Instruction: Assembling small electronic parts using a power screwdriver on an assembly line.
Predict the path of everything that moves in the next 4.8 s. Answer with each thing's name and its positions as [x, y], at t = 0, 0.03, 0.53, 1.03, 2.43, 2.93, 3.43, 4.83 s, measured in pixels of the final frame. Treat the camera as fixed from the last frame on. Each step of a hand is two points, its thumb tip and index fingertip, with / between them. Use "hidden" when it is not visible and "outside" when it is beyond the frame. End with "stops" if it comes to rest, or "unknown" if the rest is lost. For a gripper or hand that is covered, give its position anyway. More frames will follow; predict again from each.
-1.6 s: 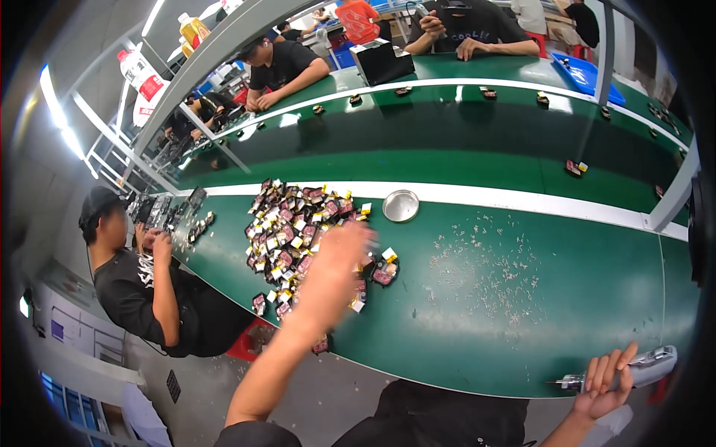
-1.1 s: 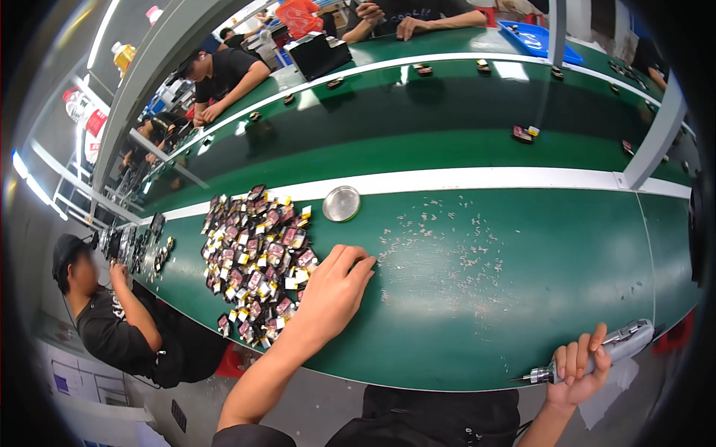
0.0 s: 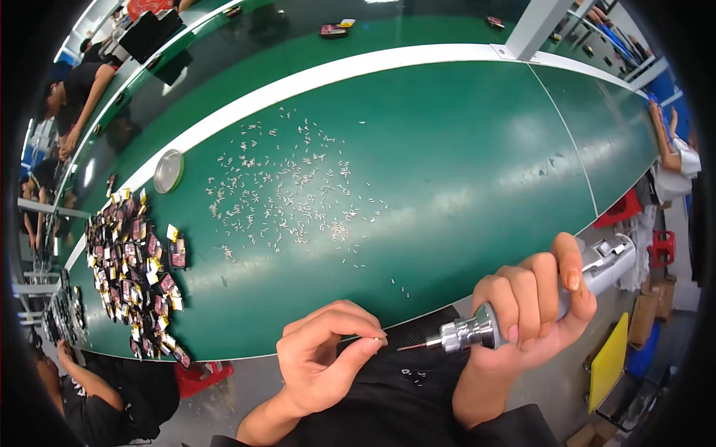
silver power screwdriver: [537, 299] [538, 304] [536, 310] [538, 314] [539, 302] [537, 301] [537, 272] [542, 299]
black and pink electronic part: [333, 30] [333, 30] [333, 30] [333, 30] [333, 30] [333, 30] [333, 30] [520, 237]
tiny silver screw: [379, 339] [383, 342] [384, 352] [394, 350] [404, 342] [413, 338] [414, 305] [441, 344]
left hand: [377, 337]/[377, 334] [380, 340]/[382, 339] [379, 347]/[387, 347] [389, 342]/[388, 342] [396, 333]/[404, 349] [412, 331]/[405, 340] [300, 234]/[308, 235] [442, 260]/[471, 236]
right hand: [581, 274]/[569, 277] [584, 280]/[573, 284] [580, 291]/[564, 292] [581, 303]/[568, 301] [581, 283]/[571, 283] [572, 281]/[563, 285] [560, 252]/[552, 252] [540, 293]/[534, 293]

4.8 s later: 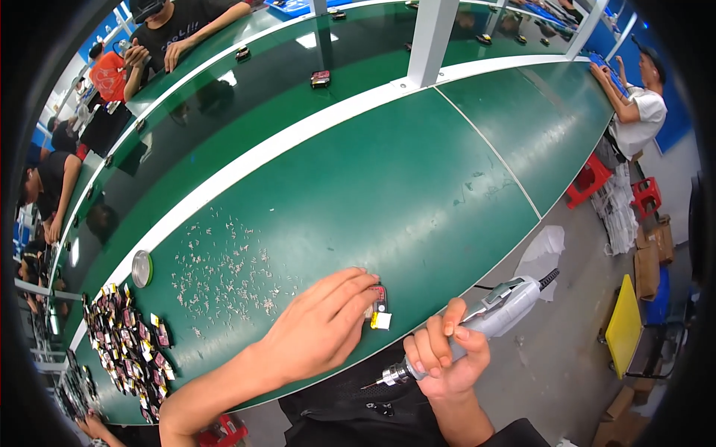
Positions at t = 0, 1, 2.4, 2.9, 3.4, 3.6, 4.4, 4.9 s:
silver power screwdriver: [464, 332] [445, 343] [487, 273] [479, 269] [480, 284] [485, 295] [439, 287] [443, 292]
black and pink electronic part: [379, 302] [398, 317] [401, 326] [398, 328] [393, 326] [403, 321] hidden hidden
left hand: [359, 316]/[377, 291] [371, 348]/[384, 316] [375, 352]/[385, 325] [374, 351]/[384, 325] [369, 352]/[381, 322] [390, 356]/[385, 333] [179, 336]/[168, 322] [190, 326]/[186, 320]
right hand: [461, 327]/[453, 329] [419, 347]/[407, 345] [484, 269]/[478, 274] [476, 266]/[468, 271] [449, 298]/[458, 295] [447, 329]/[462, 309] [439, 270]/[435, 272] [449, 276]/[443, 279]

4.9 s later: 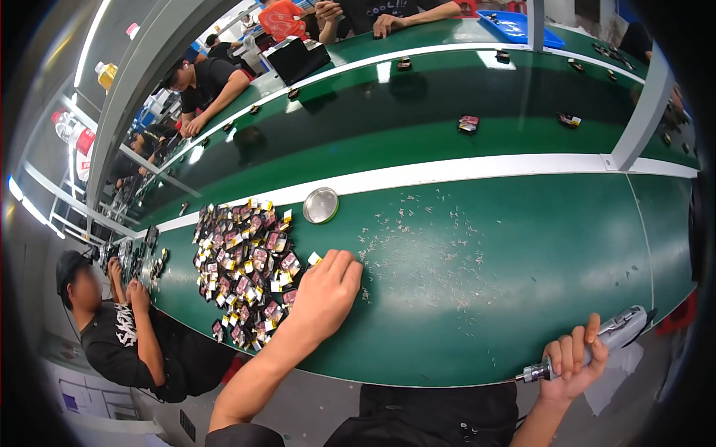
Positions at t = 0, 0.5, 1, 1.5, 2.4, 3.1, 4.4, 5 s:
silver power screwdriver: [587, 346] [591, 364] [587, 378] [591, 374] [586, 340] [597, 365] [571, 383] [630, 368]
black and pink electronic part: [468, 124] [468, 124] [468, 124] [468, 124] [421, 133] [536, 342] [537, 356] [531, 364]
tiny silver screw: hidden [466, 367] [483, 391] [492, 387] [501, 356] [509, 385] hidden hidden
left hand: [351, 279]/[353, 272] [462, 367]/[463, 362] [479, 385]/[481, 394] [487, 386]/[489, 384] [417, 146]/[424, 122] [514, 344]/[546, 324] [512, 364]/[531, 350] [498, 378]/[521, 356]
right hand: [597, 336]/[592, 336] [609, 351]/[605, 351] [612, 363]/[605, 365] [611, 363]/[604, 365] [588, 325]/[581, 327] [601, 358]/[595, 358] [560, 376]/[552, 375] [631, 364]/[624, 363]

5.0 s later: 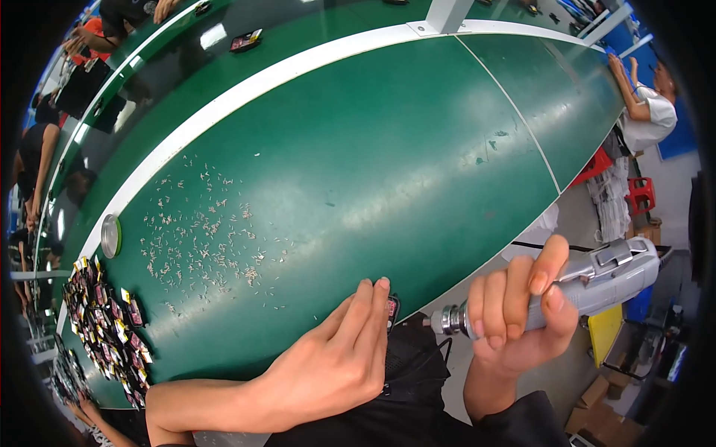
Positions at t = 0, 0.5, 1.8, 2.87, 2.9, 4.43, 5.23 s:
silver power screwdriver: [554, 293] [527, 276] [473, 250] [472, 260] [473, 259] hidden [442, 323]
black and pink electronic part: [392, 311] [381, 307] [69, 317] hidden hidden hidden hidden
tiny silver screw: hidden hidden hidden hidden hidden [311, 390] [300, 369]
left hand: [357, 341]/[371, 307] [347, 351]/[368, 306] [82, 320]/[71, 306] [170, 304]/[163, 305] [170, 305]/[163, 305] [298, 379]/[311, 398] [264, 352]/[283, 332]
right hand: [553, 288]/[539, 286] [522, 263]/[509, 255] [471, 234]/[465, 235] [476, 244]/[468, 244] [477, 244]/[467, 245] unknown

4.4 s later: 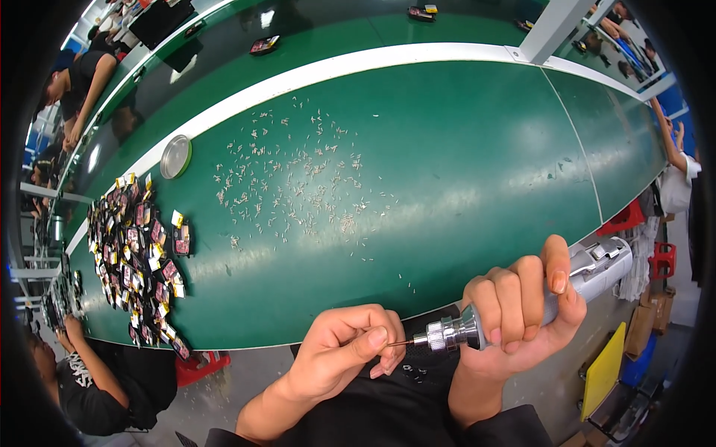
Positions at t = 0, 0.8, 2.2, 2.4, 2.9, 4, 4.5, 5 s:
silver power screwdriver: hidden [534, 281] [534, 303] [532, 309] [523, 306] [604, 251] stops
black and pink electronic part: [264, 46] [264, 46] [507, 267] [513, 270] [524, 258] [521, 244] [517, 241] [492, 266]
tiny silver screw: [389, 344] [392, 317] [430, 351] [430, 352] hidden hidden hidden hidden
left hand: [384, 329]/[382, 356] [356, 295]/[370, 284] [442, 279]/[479, 248] [445, 285]/[479, 254] [448, 285]/[478, 260] [453, 296]/[471, 272] [451, 299]/[470, 275] [445, 296]/[463, 270]

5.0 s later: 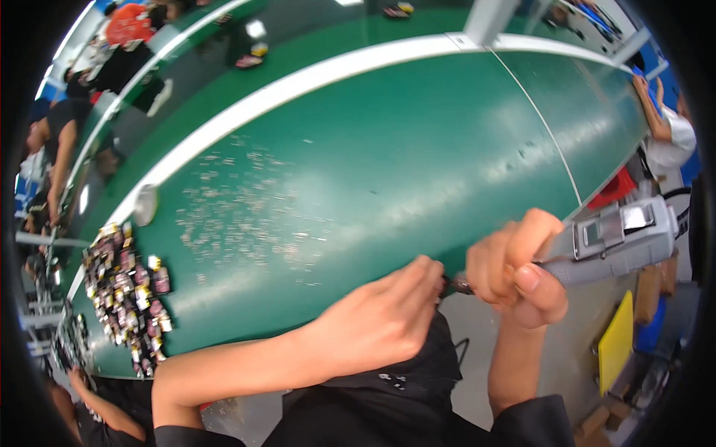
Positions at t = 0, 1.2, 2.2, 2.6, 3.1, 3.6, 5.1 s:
silver power screwdriver: [571, 256] [504, 260] [500, 310] [476, 329] [495, 288] [505, 262] [506, 321]
black and pink electronic part: [251, 59] [251, 59] [251, 59] [251, 59] [251, 59] [251, 59] [449, 282]
tiny silver screw: hidden hidden [353, 346] [345, 362] [361, 350] [384, 292] hidden
left hand: [410, 311]/[426, 285] [188, 233]/[188, 215] [347, 349]/[346, 340] [335, 355]/[347, 356] [355, 348]/[353, 345] [226, 162]/[214, 139] [427, 307]/[446, 278]
right hand: [519, 272]/[523, 267] [506, 244]/[499, 244] [540, 289]/[529, 291] [522, 311]/[509, 312] unknown

